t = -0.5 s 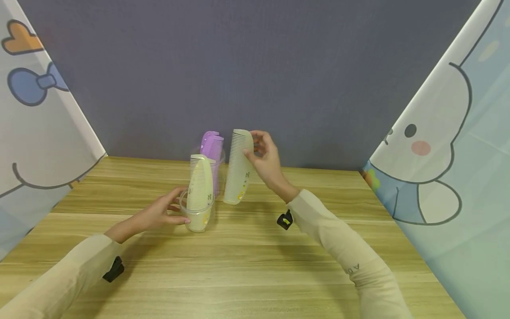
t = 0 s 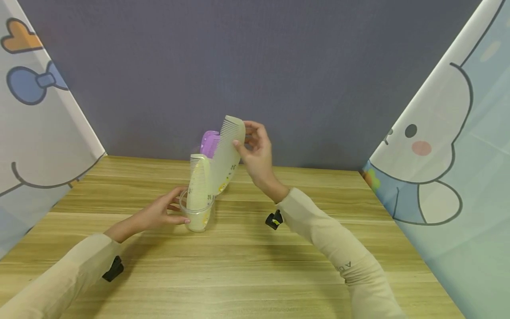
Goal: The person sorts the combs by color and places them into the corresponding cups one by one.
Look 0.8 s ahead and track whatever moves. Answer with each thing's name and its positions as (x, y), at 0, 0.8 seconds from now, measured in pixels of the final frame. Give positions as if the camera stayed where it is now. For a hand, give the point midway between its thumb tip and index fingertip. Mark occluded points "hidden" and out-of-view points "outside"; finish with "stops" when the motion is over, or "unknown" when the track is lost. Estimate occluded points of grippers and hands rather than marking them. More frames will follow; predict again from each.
pale yellow comb: (227, 156) (205, 181)
right hand: (235, 131) (207, 156)

